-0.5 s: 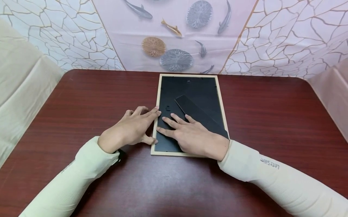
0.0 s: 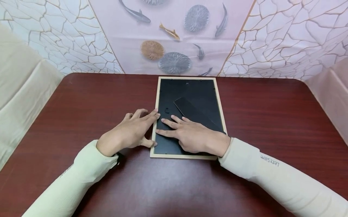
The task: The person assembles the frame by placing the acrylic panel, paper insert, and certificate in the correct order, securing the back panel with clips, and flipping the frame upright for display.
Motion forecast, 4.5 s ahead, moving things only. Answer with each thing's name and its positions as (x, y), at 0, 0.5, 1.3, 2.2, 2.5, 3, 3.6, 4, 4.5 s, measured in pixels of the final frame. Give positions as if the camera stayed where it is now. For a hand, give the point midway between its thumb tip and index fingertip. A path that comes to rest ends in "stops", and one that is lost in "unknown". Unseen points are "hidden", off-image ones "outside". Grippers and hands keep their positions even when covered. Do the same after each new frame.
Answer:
wooden picture frame with black stand: (189, 115) (189, 115) (189, 115) (188, 119) (188, 122) (188, 121) (185, 106) (190, 93) (195, 85)
left hand: (162, 129) (163, 133) (170, 143) (160, 145) (155, 146) (154, 135) (147, 112) (146, 94) (147, 82)
right hand: (172, 135) (197, 99) (203, 87) (207, 95) (212, 98) (221, 102) (207, 104) (190, 110) (191, 107)

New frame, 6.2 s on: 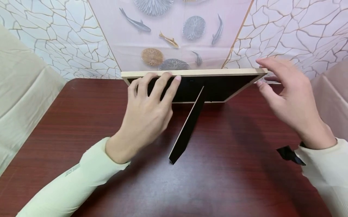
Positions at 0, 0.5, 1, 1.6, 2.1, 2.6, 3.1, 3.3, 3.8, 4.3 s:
wooden picture frame with black stand: (191, 86) (190, 88) (191, 90) (197, 96) (203, 100) (203, 100) (202, 100) (201, 102) (194, 102) hidden
left hand: (175, 88) (173, 85) (172, 83) (189, 90) (191, 99) (205, 140) (198, 145) (185, 137) (159, 106) unknown
right hand: (260, 73) (260, 88) (249, 117) (222, 143) (210, 137) (214, 69) (206, 65) (212, 66) (225, 67) unknown

